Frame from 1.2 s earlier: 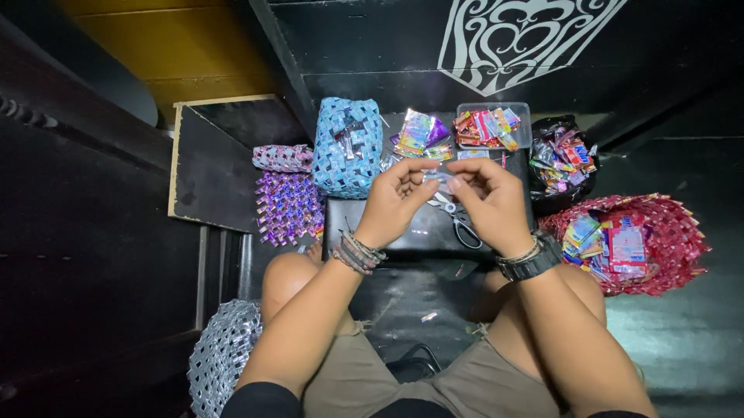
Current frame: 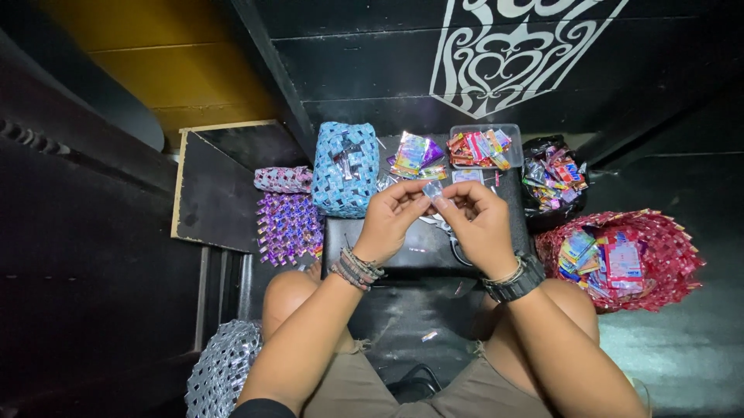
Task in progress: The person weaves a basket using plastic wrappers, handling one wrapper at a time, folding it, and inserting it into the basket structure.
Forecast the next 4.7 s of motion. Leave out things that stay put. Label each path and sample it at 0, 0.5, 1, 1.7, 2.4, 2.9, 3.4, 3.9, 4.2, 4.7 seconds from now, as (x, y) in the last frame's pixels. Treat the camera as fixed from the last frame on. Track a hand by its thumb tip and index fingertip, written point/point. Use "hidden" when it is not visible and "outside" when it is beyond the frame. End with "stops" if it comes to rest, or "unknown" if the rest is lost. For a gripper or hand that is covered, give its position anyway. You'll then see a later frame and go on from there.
small silver foil wrapper: (432, 190) (436, 195) (436, 195) (432, 204) (425, 195) (423, 187) (439, 207) (452, 224) (440, 242) (434, 261)
left hand: (428, 199)/(430, 182) (430, 199)/(431, 182) (424, 196)/(429, 190) (414, 196)/(419, 198) (404, 191)/(403, 195) (399, 195)/(407, 183) (412, 202)/(428, 203) (427, 223)/(443, 226) (423, 244)/(429, 247) (427, 258)/(412, 263)
right hand: (438, 197)/(443, 191) (445, 195)/(443, 195) (440, 200)/(440, 192) (427, 224)/(438, 208) (443, 191)/(458, 195) (438, 181)/(449, 192) (449, 201)/(456, 209) (461, 222)/(468, 227) (445, 244)/(451, 243) (443, 260)/(457, 266)

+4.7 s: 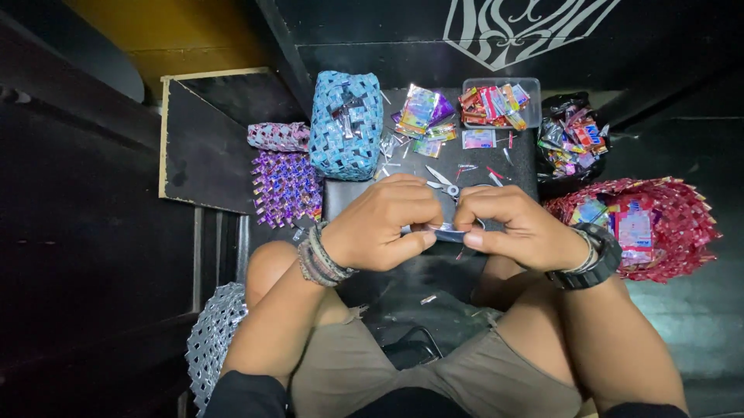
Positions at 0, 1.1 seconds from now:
small silver foil wrapper: (448, 233) (453, 190)
left hand: (439, 230)/(422, 235) (446, 192)/(447, 183)
right hand: (458, 233)/(472, 239) (464, 188)/(477, 177)

